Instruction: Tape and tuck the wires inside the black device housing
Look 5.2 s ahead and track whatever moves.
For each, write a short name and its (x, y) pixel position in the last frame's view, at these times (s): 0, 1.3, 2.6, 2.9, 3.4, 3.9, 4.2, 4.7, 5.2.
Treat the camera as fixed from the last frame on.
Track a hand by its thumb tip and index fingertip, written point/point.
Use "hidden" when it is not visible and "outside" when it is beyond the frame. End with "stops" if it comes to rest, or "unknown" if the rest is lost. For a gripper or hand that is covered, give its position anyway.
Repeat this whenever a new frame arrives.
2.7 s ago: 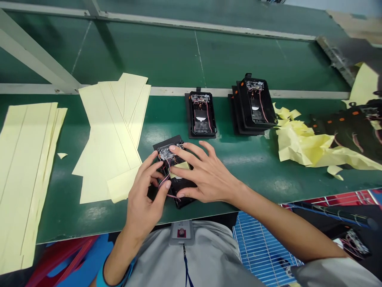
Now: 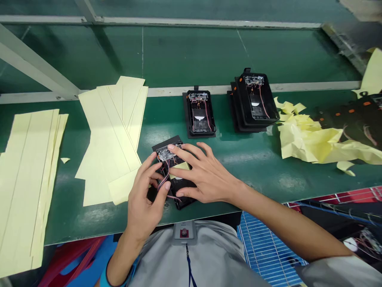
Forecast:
small yellow tape backing strip: (180, 170) (172, 174) hidden (170, 176) (171, 176) (171, 176) (172, 176) (174, 174) (179, 171)
left hand: (168, 181)/(163, 163) (166, 181)/(163, 164) (161, 180)/(162, 165) (161, 181)/(162, 165) (162, 181)/(163, 166) (161, 180)/(164, 164) (161, 180)/(164, 163) (162, 181)/(163, 163) (164, 181)/(172, 165)
right hand: (175, 196)/(173, 173) (174, 169)/(176, 170) (168, 166)/(173, 169) (168, 166)/(174, 169) (167, 167)/(174, 170) (170, 165)/(174, 170) (174, 168)/(177, 172) (180, 173)/(177, 173) (178, 170)/(180, 173)

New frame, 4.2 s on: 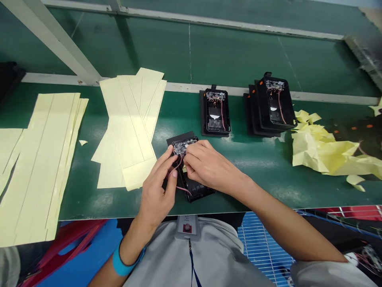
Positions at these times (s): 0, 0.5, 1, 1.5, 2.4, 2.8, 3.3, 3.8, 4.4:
black device housing with circuit board and wires: (188, 165) (188, 165) (189, 165) (190, 166) (190, 165) (190, 165) (190, 165) (196, 167) (190, 164)
small yellow tape backing strip: (185, 169) (188, 167) (193, 165) (195, 165) (197, 163) (201, 162) (206, 162) (261, 152) (337, 137)
left hand: (175, 172)/(180, 156) (176, 172)/(179, 155) (177, 173)/(188, 158) (179, 174)/(189, 163) (179, 174)/(188, 163) (180, 175)/(188, 163) (180, 175)/(189, 163) (180, 176)/(179, 156) (186, 174)/(176, 156)
right hand: (188, 162)/(190, 166) (195, 167)/(191, 166) (193, 164)/(193, 167) (205, 166)/(199, 168) (201, 165)/(202, 167) (208, 165)/(207, 168) (211, 164)/(210, 166) (266, 165)/(265, 162) (341, 138)/(348, 137)

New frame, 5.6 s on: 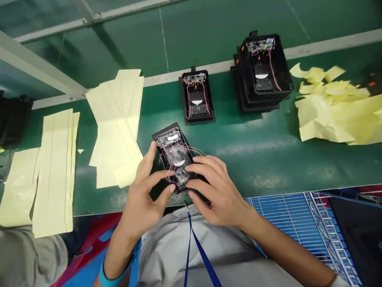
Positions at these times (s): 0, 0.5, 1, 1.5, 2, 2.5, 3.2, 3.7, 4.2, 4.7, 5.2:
black device housing with circuit board and wires: (175, 156) (181, 162) stops
left hand: (174, 184)/(176, 174) (177, 184)/(179, 185) (177, 187)/(175, 185) (179, 189)/(174, 186) (175, 191)/(171, 190) (178, 188)/(175, 188) (175, 188)/(176, 188) (176, 191)/(179, 188) (176, 193)/(179, 190) stops
right hand: (195, 191)/(189, 187) (197, 199)/(186, 194) (196, 198)/(187, 189) (190, 191)/(183, 189) (190, 192)/(182, 190) (188, 190)/(181, 191) (186, 191)/(182, 193) (185, 190)/(182, 193) (185, 190)/(181, 193) stops

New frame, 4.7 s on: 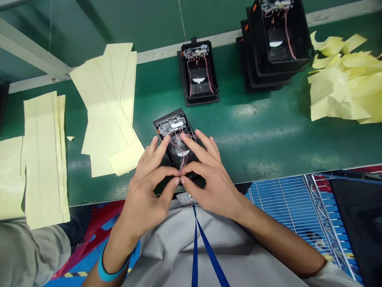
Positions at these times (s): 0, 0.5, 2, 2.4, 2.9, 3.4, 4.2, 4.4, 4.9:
left hand: (177, 177)/(181, 175) (176, 176)/(178, 175) (179, 173)/(181, 174) (174, 169)/(176, 170) (175, 163)/(174, 163) (174, 151)/(174, 153) (172, 153)/(174, 155) (173, 151)/(174, 154) (173, 149)/(176, 152)
right hand: (186, 175)/(182, 178) (185, 174)/(180, 179) (182, 174)/(181, 178) (184, 176)/(179, 177) (184, 175)/(181, 179) (184, 176)/(182, 169) (186, 196)/(186, 177) (186, 198)/(188, 178) (180, 197)/(187, 176)

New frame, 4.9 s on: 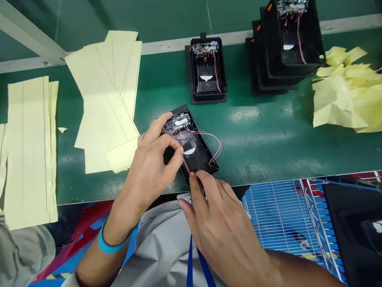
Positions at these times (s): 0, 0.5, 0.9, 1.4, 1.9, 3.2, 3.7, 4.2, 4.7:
right hand: (183, 198)/(191, 176) (189, 196)/(190, 188) (189, 197)/(189, 177) (185, 196)/(188, 177) (186, 194)/(188, 179) (191, 188)/(191, 188) (205, 191)/(194, 193) (196, 186)/(191, 193) (197, 187)/(192, 195)

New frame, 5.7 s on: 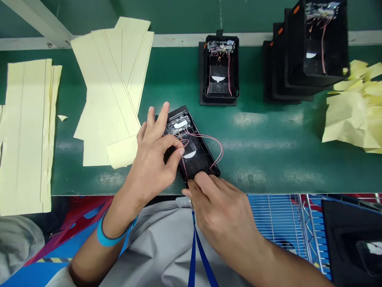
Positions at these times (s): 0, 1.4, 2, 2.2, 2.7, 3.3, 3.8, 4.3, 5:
left hand: (181, 150)/(180, 152) (190, 166)/(181, 165) (191, 168)/(185, 165) (192, 168)/(184, 167) (190, 166)/(183, 169) (188, 168)/(181, 170) (187, 168)/(184, 169) (188, 164)/(190, 169) (191, 168)/(187, 173)
right hand: (192, 189)/(194, 200) (190, 189)/(192, 183) (194, 189)/(193, 188) (197, 187)/(193, 187) (198, 188)/(195, 188) (203, 187)/(195, 187) (198, 187)/(194, 185) (190, 190)/(193, 183) (195, 191)/(197, 181)

